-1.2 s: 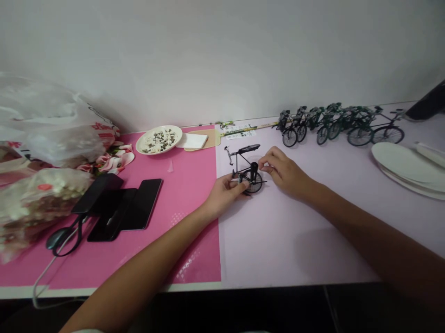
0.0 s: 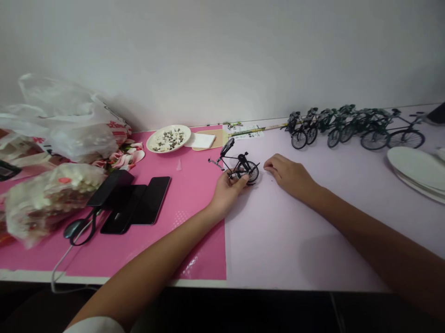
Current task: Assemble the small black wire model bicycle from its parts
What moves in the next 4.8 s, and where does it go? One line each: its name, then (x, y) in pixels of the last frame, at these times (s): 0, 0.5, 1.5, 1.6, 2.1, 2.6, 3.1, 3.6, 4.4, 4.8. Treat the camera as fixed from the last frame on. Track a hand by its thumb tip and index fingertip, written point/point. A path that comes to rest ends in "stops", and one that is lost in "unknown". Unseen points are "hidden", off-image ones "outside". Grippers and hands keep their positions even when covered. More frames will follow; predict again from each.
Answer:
left hand: (252, 174)/(243, 171) (253, 173)/(243, 171) (256, 175)/(245, 173) (257, 176)/(245, 174) (259, 186)/(242, 173) (261, 184)/(243, 173) (260, 182)/(243, 173) (259, 180)/(244, 174) (259, 180)/(245, 174) (257, 178)/(243, 173)
right hand: (268, 168)/(266, 172) (259, 167)/(259, 172) (257, 171)/(258, 175) (257, 172)/(258, 174) (256, 177)/(255, 176) (259, 176)/(255, 174) (259, 176)/(256, 178) (258, 177)/(254, 178) (258, 176)/(255, 177) (273, 176)/(272, 178)

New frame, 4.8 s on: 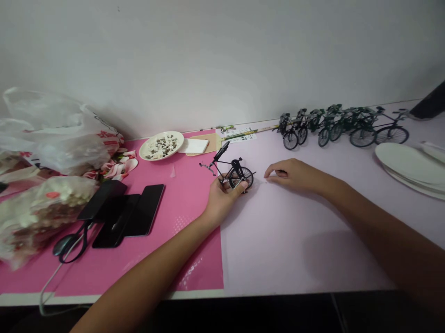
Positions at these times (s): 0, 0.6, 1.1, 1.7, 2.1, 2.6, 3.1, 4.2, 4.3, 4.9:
right hand: (268, 178)/(267, 180) (266, 183)/(265, 185) (267, 182)/(266, 187) (265, 183)/(264, 188) (265, 185)/(262, 187) (263, 182)/(261, 185) (264, 173)/(262, 177) (251, 181)/(251, 182) stops

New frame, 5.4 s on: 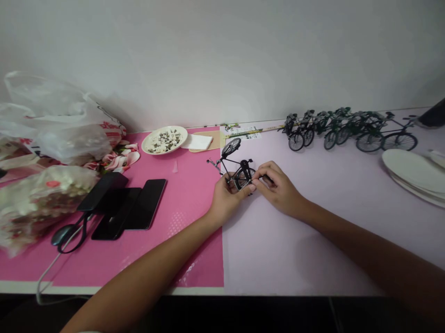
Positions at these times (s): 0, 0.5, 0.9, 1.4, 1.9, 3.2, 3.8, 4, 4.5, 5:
small black-handled screwdriver: (267, 179) (269, 177) (271, 176) (271, 176) (270, 174) (263, 179) (262, 180) (261, 180) (260, 181) (258, 177)
left hand: (258, 185)/(242, 180) (259, 185)/(242, 180) (258, 184)/(242, 179) (258, 184)/(241, 181) (256, 182)/(241, 179) (255, 180)/(240, 178) (255, 181)/(241, 179) (255, 181)/(240, 179) (254, 181)/(240, 178) (247, 178)/(235, 174)
right hand: (254, 182)/(254, 182) (255, 180)/(257, 180) (254, 180)/(258, 176) (253, 182)/(259, 175) (258, 174)/(259, 173) (266, 179)/(268, 178) (263, 181)/(265, 179) (262, 182)/(264, 180) (262, 183)/(263, 183) (262, 183)/(256, 180)

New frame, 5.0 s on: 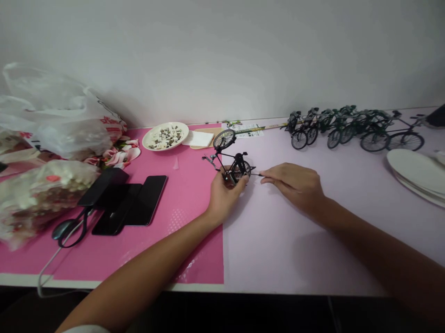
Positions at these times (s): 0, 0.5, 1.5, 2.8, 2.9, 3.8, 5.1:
small black model bicycle: (230, 161) (233, 162) (232, 157) (234, 157) (236, 158) (234, 156) (256, 169)
small black-handled screwdriver: (260, 175) (258, 178) (255, 176) (254, 177) (254, 176) (253, 176) (296, 151)
left hand: (249, 176)/(237, 172) (250, 181)/(240, 177) (247, 177)/(236, 172) (245, 177)/(240, 175) (244, 177)/(240, 175) (247, 179)/(238, 174) (255, 183)/(248, 179)
right hand: (264, 181)/(258, 178) (259, 179)/(271, 189) (257, 179)/(264, 186) (258, 175)/(254, 191) (258, 171)/(255, 193) (257, 180)/(256, 188) (276, 155)/(291, 159)

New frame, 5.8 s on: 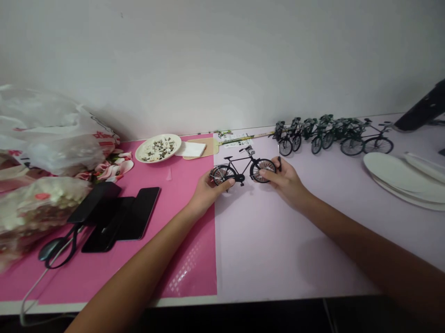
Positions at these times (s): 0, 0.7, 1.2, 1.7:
small black-handled screwdriver: (280, 161) (277, 163) (272, 165) (271, 165)
right hand: (260, 171)/(277, 168) (259, 174)/(275, 171) (255, 181)/(271, 175) (255, 180)/(270, 175)

